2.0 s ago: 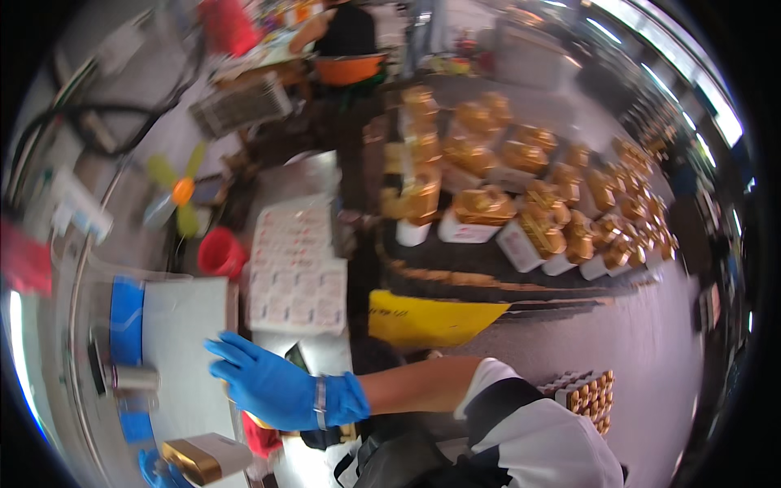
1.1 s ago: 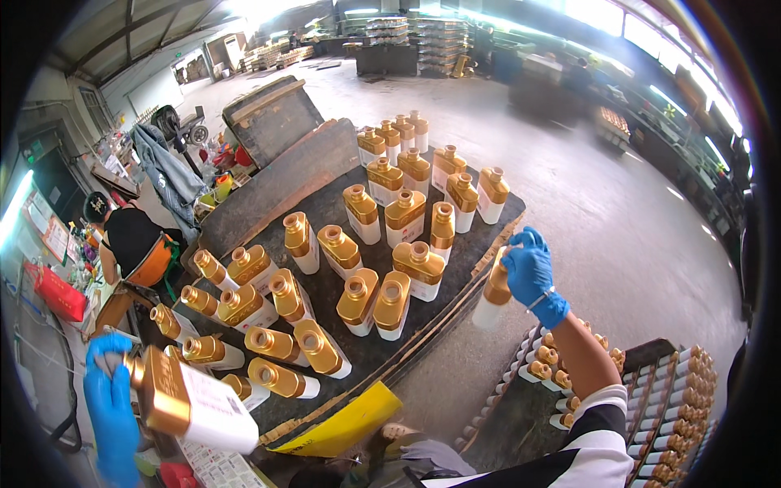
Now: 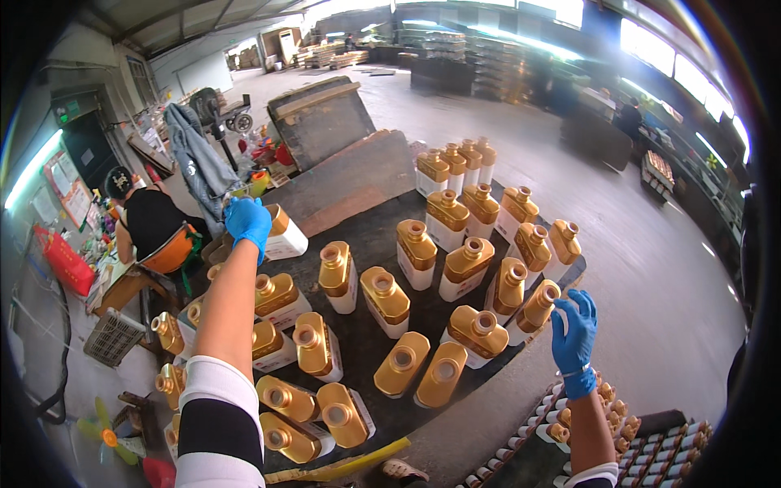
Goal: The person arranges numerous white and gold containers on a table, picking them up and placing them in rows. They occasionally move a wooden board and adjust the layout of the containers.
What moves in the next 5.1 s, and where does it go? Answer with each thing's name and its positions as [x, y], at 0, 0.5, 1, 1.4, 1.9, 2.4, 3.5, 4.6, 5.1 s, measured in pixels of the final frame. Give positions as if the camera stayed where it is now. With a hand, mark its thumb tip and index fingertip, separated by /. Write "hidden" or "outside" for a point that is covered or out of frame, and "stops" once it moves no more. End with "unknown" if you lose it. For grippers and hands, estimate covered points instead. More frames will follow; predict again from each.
white and gold bottle: [279, 233] [297, 253] stops
left hand: [258, 199]/[250, 206] [289, 228]/[277, 228] [276, 225]/[271, 229] [195, 338]/[192, 329] unknown
right hand: [556, 315]/[558, 303] [552, 336]/[567, 309] [559, 338]/[573, 320] [461, 394]/[463, 381] [355, 483]/[348, 477] outside unknown

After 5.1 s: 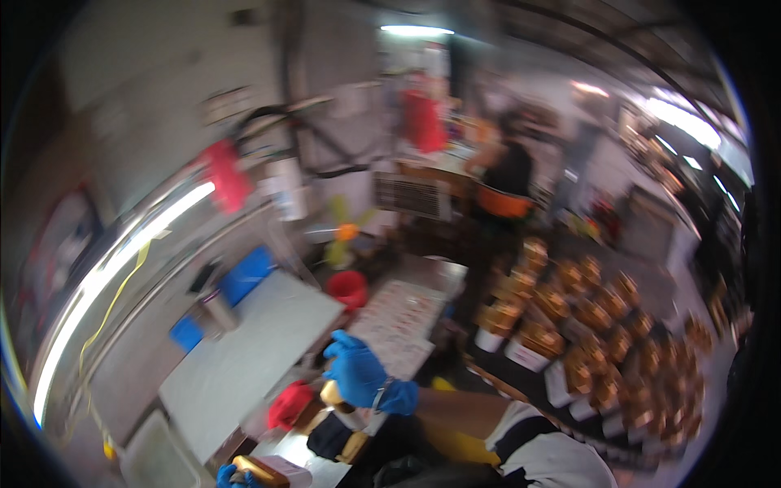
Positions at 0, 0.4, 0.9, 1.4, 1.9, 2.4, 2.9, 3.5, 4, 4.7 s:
white and gold bottle: [271, 473] outside [548, 480] [679, 403] [710, 358] hidden hidden hidden hidden hidden
white and gold bottle: [342, 403] [450, 437] [642, 427] hidden hidden hidden hidden hidden hidden hidden
left hand: [246, 473]/[243, 474] [301, 443]/[296, 438] [539, 373]/[533, 355] [659, 340]/[658, 333] [727, 290]/[720, 287] unknown
right hand: [329, 379]/[333, 376] [445, 406]/[446, 401] [646, 406]/[652, 404] unknown

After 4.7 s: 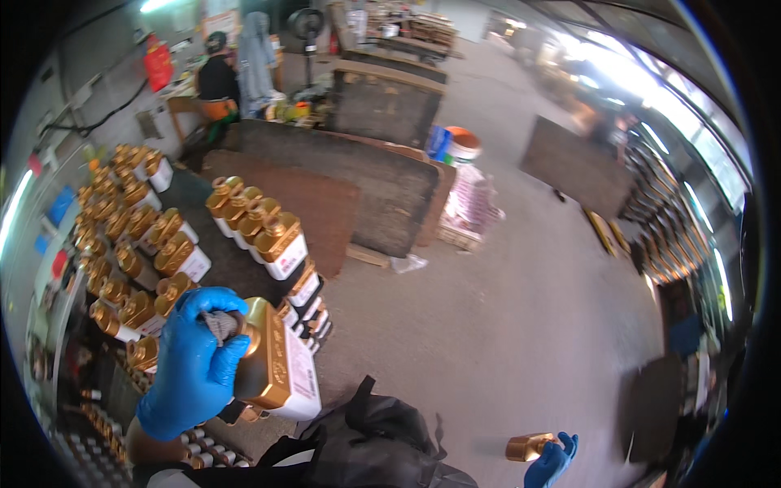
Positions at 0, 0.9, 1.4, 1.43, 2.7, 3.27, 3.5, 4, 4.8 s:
white and gold bottle: [276, 360] [213, 233] [185, 154] [184, 153] [213, 195] [230, 200] [237, 208] [234, 217] [232, 223]
white and gold bottle: [522, 448] [471, 206] [396, 148] [391, 146] [191, 165] [205, 190] stops
left hand: [243, 339]/[234, 313] [147, 159]/[140, 167] [154, 108]/[143, 120] [157, 110]/[146, 123] [209, 180]/[204, 189] [220, 187]/[214, 197] [228, 193]/[224, 201] [231, 201]/[220, 207] [228, 190]/[209, 198]
right hand: [551, 445]/[547, 441] [482, 181]/[482, 182] [402, 126]/[403, 128] [397, 123]/[399, 125] [191, 165]/[187, 164] [188, 175]/[183, 174] [188, 169]/[181, 168] [208, 190]/[191, 193] [216, 200]/[204, 197]

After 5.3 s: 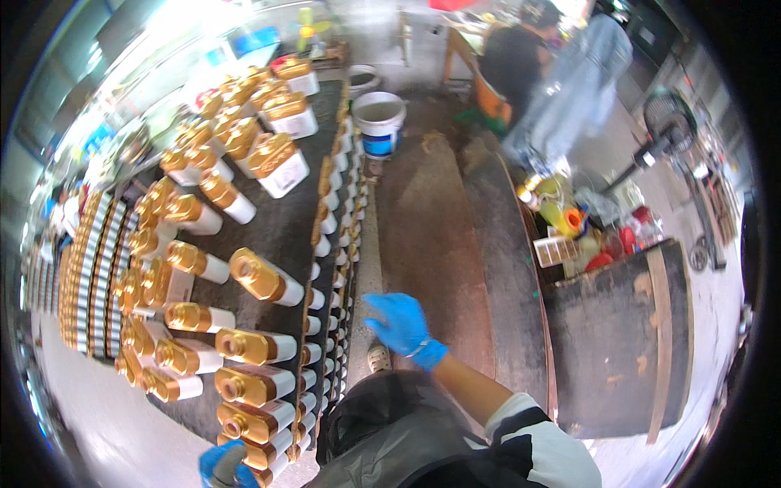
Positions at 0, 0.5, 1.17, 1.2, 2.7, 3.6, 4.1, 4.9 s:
brown wooden board: [433, 256] [433, 256] [457, 296] [457, 296] [511, 387] [434, 394] [489, 409] [436, 374]
left hand: [250, 464]/[247, 452] [368, 433]/[376, 422] [371, 430]/[379, 420] [371, 429]/[379, 420] [432, 338]/[426, 338] [436, 327]/[432, 317] [478, 393]/[475, 388] [437, 403]/[423, 405]
right hand: [368, 322]/[368, 299] [470, 372]/[485, 363] [472, 387]/[473, 389] [472, 386]/[471, 386] [498, 451]/[497, 451] outside outside [488, 479]/[484, 483]

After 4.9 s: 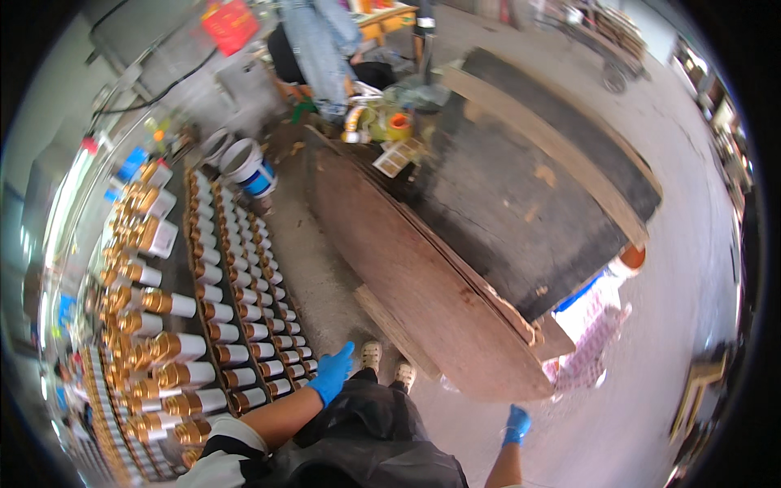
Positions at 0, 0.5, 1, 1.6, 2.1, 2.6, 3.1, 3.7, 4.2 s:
white and gold bottle: [155, 235] [155, 235] [155, 235] [155, 235] [156, 236] [158, 237] [154, 264] [162, 303] [162, 304]
white and gold bottle: [168, 303] [168, 303] [168, 303] [168, 303] [163, 304] [171, 310] [174, 326] [166, 327] [166, 327]
left hand: [351, 343]/[350, 354] [255, 373]/[267, 376] [130, 420]/[130, 406] [157, 448]/[153, 447] [145, 298]/[138, 298] [156, 312]/[154, 316] [160, 326]/[160, 335] [138, 353]/[139, 368] [164, 349]/[154, 359]
right hand: [510, 404]/[511, 411] [436, 328]/[432, 317] [421, 295]/[426, 294] [214, 228]/[206, 226] [152, 214]/[138, 229] [148, 222]/[141, 235] [144, 251]/[136, 260] [154, 297]/[147, 301] [156, 299]/[149, 302]

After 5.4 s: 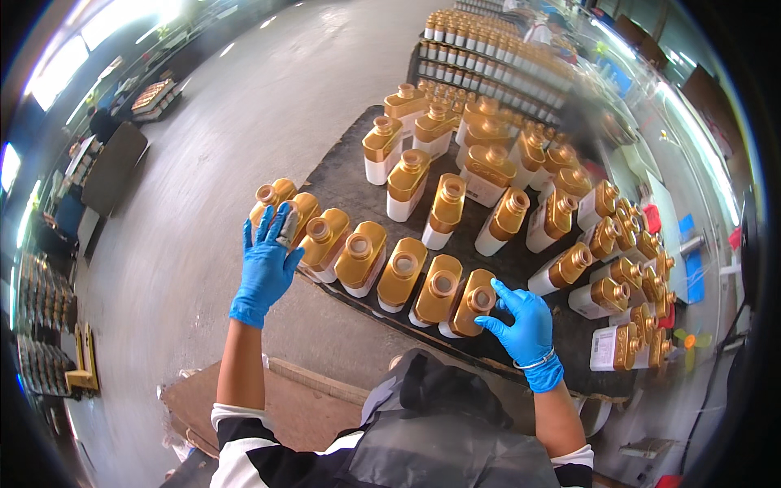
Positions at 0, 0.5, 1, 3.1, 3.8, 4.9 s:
white and gold bottle: [502, 221] [502, 221] [502, 221] [507, 319] [540, 323] hidden
white and gold bottle: [560, 270] [560, 270] [560, 270] [562, 272] [544, 335] [554, 336]
left hand: [298, 250]/[291, 209] [393, 313]/[402, 265] [427, 341]/[460, 296] [503, 331]/[506, 310] [527, 323]/[537, 288] [608, 290]/[621, 286]
right hand: [479, 322]/[498, 282] [498, 368]/[512, 344] [506, 385]/[518, 368] [566, 259]/[578, 257] [542, 342]/[553, 322] [603, 349]/[614, 332]

